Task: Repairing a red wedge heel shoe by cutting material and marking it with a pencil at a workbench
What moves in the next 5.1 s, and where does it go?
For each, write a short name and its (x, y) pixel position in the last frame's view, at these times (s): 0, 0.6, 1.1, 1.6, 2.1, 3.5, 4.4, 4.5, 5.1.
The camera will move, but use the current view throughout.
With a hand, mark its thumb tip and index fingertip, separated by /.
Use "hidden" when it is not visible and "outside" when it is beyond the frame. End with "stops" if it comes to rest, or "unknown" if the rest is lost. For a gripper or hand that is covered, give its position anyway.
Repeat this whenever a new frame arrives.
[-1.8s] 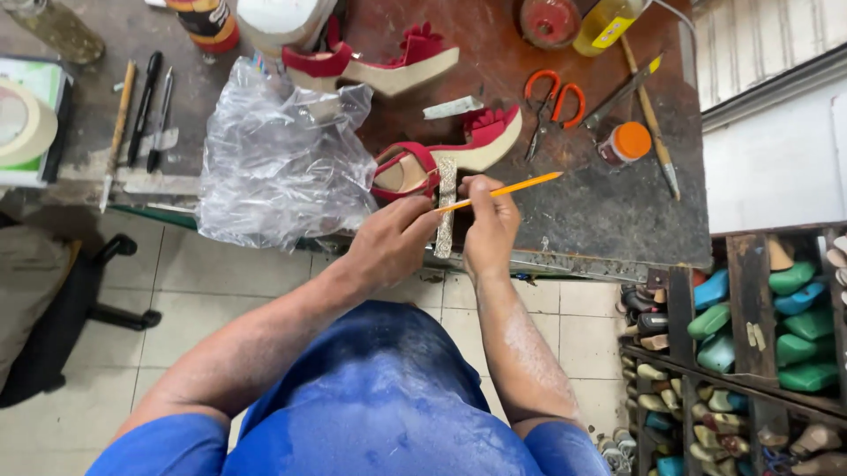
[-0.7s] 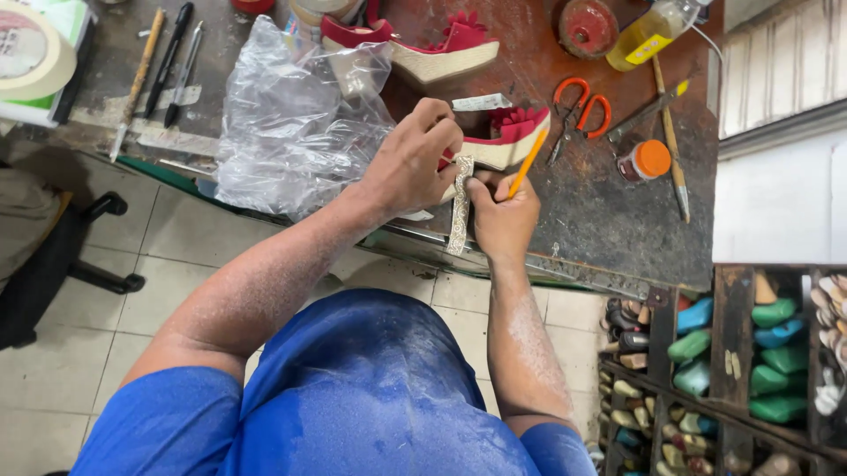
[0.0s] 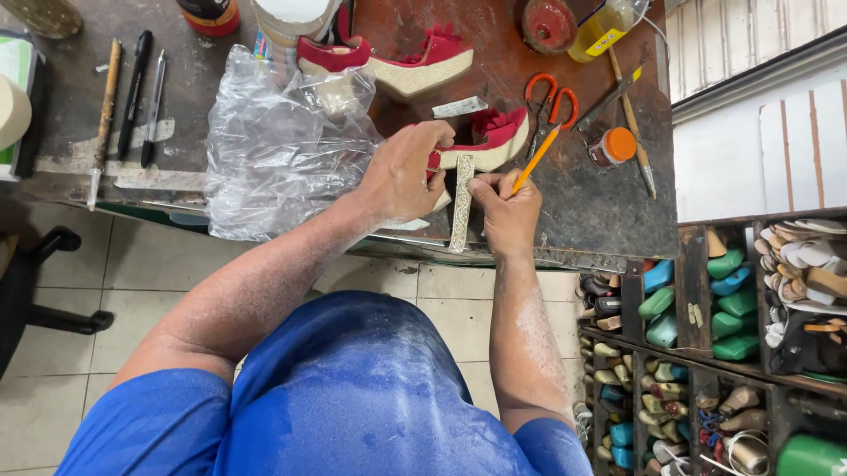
orange pencil: (532, 164) (568, 215) (572, 217) (551, 185) (535, 173) (536, 175) (541, 176) stops
beige woven strip: (462, 202) (514, 223) (520, 231) (487, 217) (468, 202) stops
red wedge sandal: (457, 155) (469, 158) (483, 167) (481, 170) (463, 162) (474, 164) stops
left hand: (441, 173)/(450, 140) (445, 164)/(458, 131) (459, 186)/(465, 133) (452, 184)/(455, 163) (443, 178)/(447, 154) (454, 191)/(464, 163) (450, 180)/(448, 159) stops
right hand: (470, 184)/(503, 198) (522, 215)/(551, 234) (528, 225)/(555, 239) (489, 197)/(524, 217) (478, 175)/(504, 197) (477, 179)/(504, 197) stops

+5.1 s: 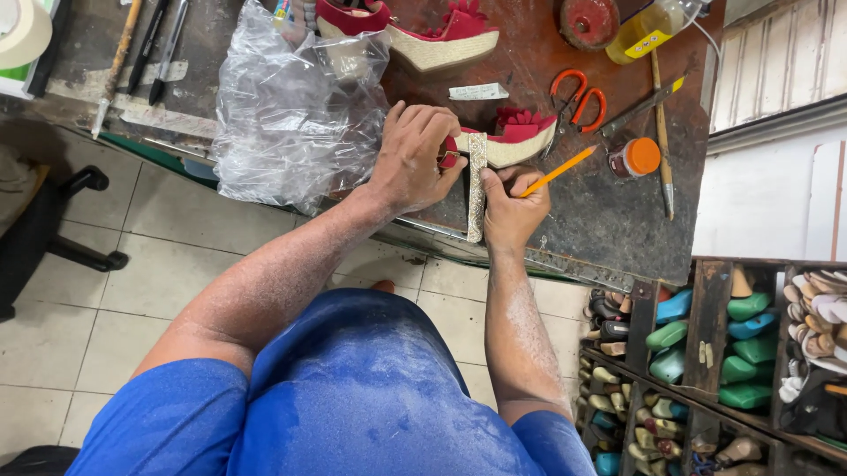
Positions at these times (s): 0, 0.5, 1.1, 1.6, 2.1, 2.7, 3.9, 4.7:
orange pencil: (549, 177) (552, 178) (554, 207) (551, 222) (538, 197) (537, 193) (530, 203) (528, 177)
beige woven strip: (476, 188) (477, 188) (477, 199) (479, 217) (465, 189) (465, 187) (451, 188) (448, 181)
left hand: (459, 164)/(453, 138) (458, 164)/(454, 136) (455, 160)/(453, 135) (448, 157)/(453, 132) (446, 163)/(452, 134) (452, 160)/(472, 141) (417, 174)/(473, 140) (416, 160)/(460, 122)
right hand: (483, 169)/(513, 192) (483, 170)/(513, 194) (484, 194)/(512, 220) (488, 207)/(514, 234) (473, 175)/(496, 203) (473, 175)/(492, 199) (468, 185)/(488, 212) (466, 166)/(490, 196)

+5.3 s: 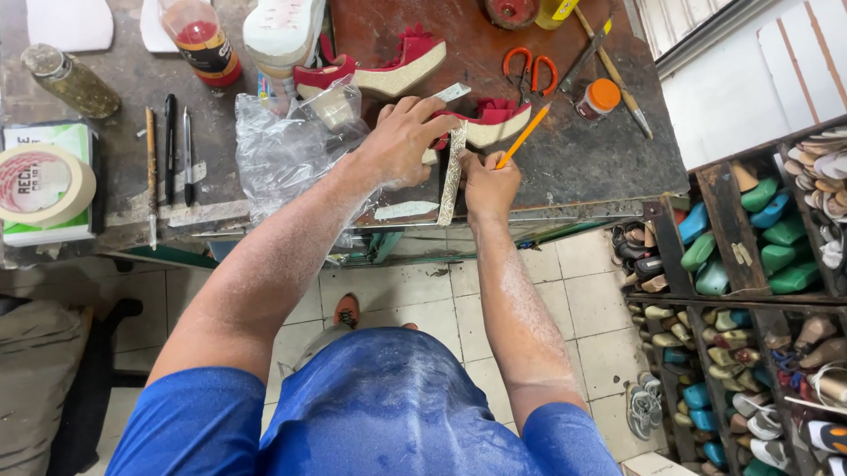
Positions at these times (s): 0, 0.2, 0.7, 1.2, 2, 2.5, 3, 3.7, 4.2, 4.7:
orange pencil: (517, 143) (516, 138) (513, 139) (534, 170) (516, 146) (518, 143) stops
left hand: (425, 174)/(452, 125) (425, 172)/(453, 123) (424, 172)/(449, 118) (425, 174)/(437, 127) (424, 172)/(435, 126) (425, 171)/(453, 127) (425, 172)/(455, 127) (439, 172)/(454, 126) (449, 140)/(453, 126) (445, 144)/(452, 129)
right hand: (460, 154)/(482, 171) (461, 147)/(482, 165) (460, 146)/(481, 166) (474, 159)/(499, 184) (457, 146)/(481, 167) stops

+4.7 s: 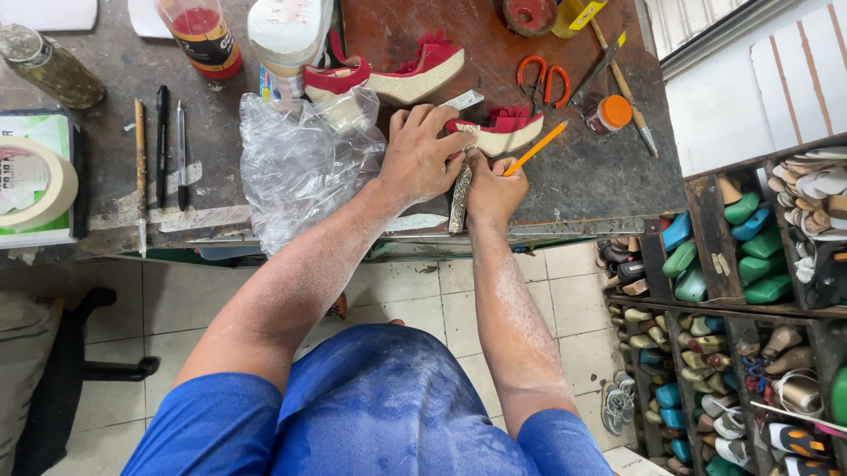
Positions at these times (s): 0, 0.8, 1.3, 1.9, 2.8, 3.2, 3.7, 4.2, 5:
orange pencil: (528, 155) (533, 157) (531, 155) (531, 154) (571, 172) (558, 211) (559, 189) (537, 173) (527, 177)
right hand: (472, 155)/(490, 177) (473, 155)/(493, 179) (474, 152)/(494, 177) (475, 154)/(493, 178) (524, 188)/(593, 144) (535, 228)/(540, 201) (523, 183)/(511, 185) (499, 150)/(500, 150) (497, 154)/(491, 155)

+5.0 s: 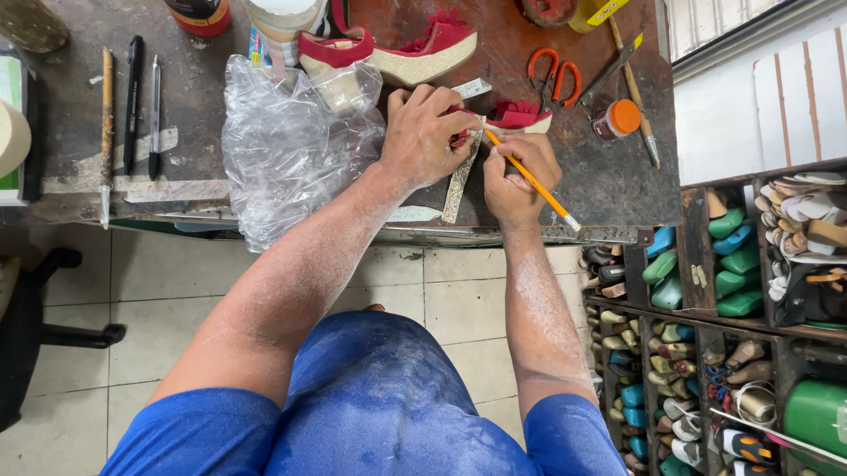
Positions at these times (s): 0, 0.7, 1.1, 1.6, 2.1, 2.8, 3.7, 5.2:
orange pencil: (531, 178) (535, 173) (533, 180) (535, 175) (528, 183) (473, 166) (462, 159) (439, 184)
beige woven strip: (461, 175) (461, 174) (460, 174) (460, 173) (461, 173) (460, 177) (467, 174) (464, 142)
left hand: (467, 136)/(478, 125) (470, 135)/(477, 125) (467, 137)/(476, 126) (470, 136)/(475, 127) (467, 134)/(475, 127) (461, 136)/(477, 124) (469, 105)/(462, 118) (482, 115)/(491, 113)
right hand: (501, 150)/(496, 151) (501, 142)/(497, 145) (503, 154)/(495, 155) (502, 142)/(497, 147) (499, 152)/(493, 155) (489, 166)/(482, 138) (485, 173)/(480, 135) (441, 132)/(437, 133)

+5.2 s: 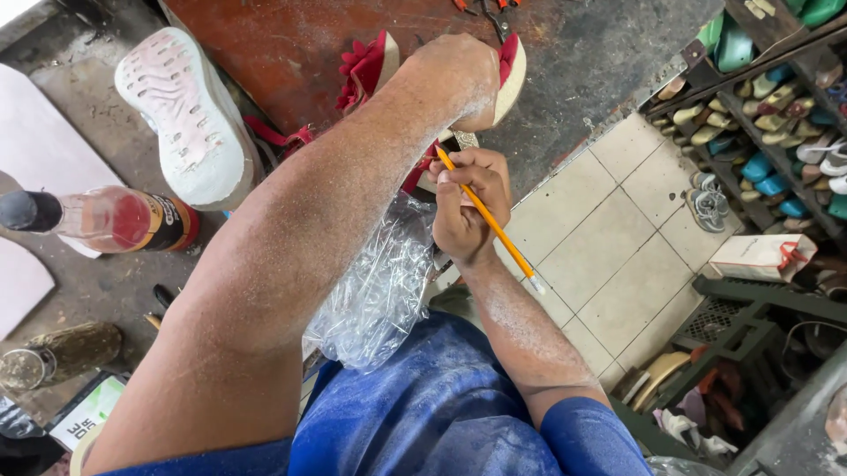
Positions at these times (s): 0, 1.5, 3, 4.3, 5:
orange pencil: (488, 218) (472, 209) (478, 214) (464, 207) (474, 208)

